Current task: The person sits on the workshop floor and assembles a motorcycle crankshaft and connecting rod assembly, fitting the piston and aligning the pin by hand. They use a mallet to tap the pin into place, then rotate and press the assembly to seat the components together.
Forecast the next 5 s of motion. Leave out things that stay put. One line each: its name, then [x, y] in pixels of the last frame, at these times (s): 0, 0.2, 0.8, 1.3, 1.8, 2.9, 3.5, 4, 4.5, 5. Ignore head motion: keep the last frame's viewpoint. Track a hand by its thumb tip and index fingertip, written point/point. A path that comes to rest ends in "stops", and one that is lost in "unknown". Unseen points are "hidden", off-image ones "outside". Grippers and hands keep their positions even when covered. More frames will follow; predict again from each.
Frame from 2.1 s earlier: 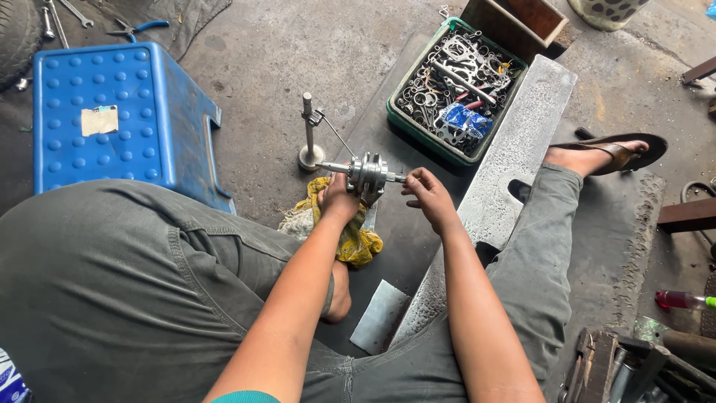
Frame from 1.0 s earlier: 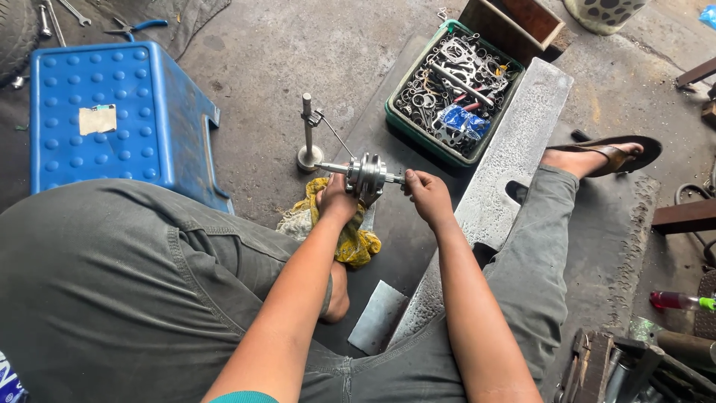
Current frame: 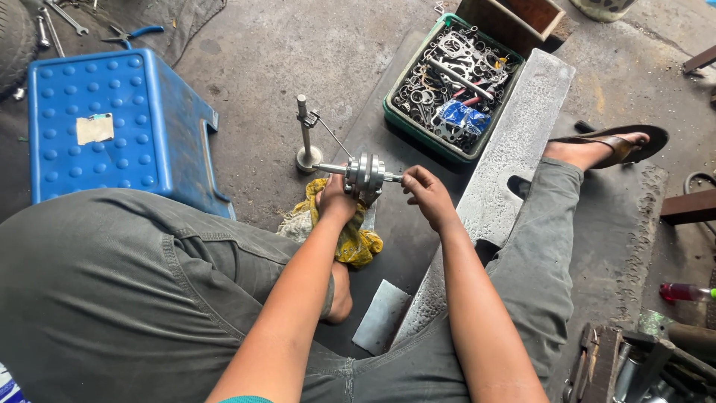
right hand: [406, 174]/[402, 186] [409, 168]/[405, 193] [410, 168]/[404, 195] [409, 170]/[402, 181] [411, 166]/[404, 191] [409, 165]/[402, 189] [407, 165]/[403, 185] [405, 170]/[400, 179] [405, 166]/[402, 188] [422, 159]/[412, 181]

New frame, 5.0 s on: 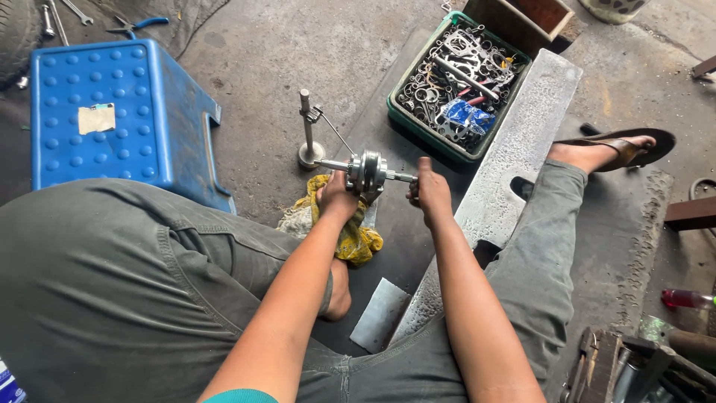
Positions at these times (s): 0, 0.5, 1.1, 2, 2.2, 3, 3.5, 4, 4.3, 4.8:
left hand: [354, 189]/[345, 161] [354, 194]/[344, 160] [350, 188]/[349, 168] [354, 196]/[348, 171] [353, 198]/[346, 170] [353, 196]/[347, 169] [356, 194]/[348, 168] [344, 172]/[348, 154] [353, 171]/[351, 153] [353, 170]/[351, 152]
right hand: [425, 161]/[414, 182] [354, 218]/[364, 198] [364, 190]/[370, 175] [371, 171]/[365, 164] [369, 173]/[365, 165] [372, 168]/[369, 159] [373, 175]/[370, 163] [369, 170]/[367, 160] stops

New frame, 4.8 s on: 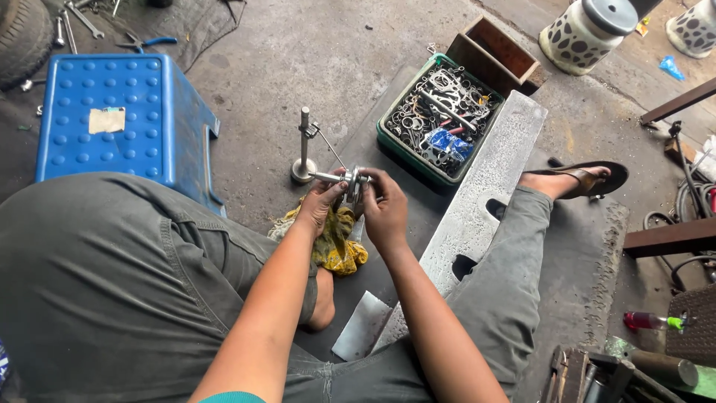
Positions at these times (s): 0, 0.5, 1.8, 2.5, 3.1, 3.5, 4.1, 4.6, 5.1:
left hand: [345, 188]/[343, 171] [344, 180]/[342, 172] [304, 115]/[306, 115] [319, 157]/[304, 164] [335, 166]/[335, 169] [330, 159]/[328, 164] [347, 187]/[345, 171] stops
right hand: [362, 187]/[358, 178] [361, 191]/[357, 182] [367, 183]/[361, 176] [368, 187]/[365, 178] [364, 186]/[360, 176] [362, 187]/[358, 178] [365, 184]/[362, 177] [366, 187]/[361, 177] [402, 188]/[400, 178]

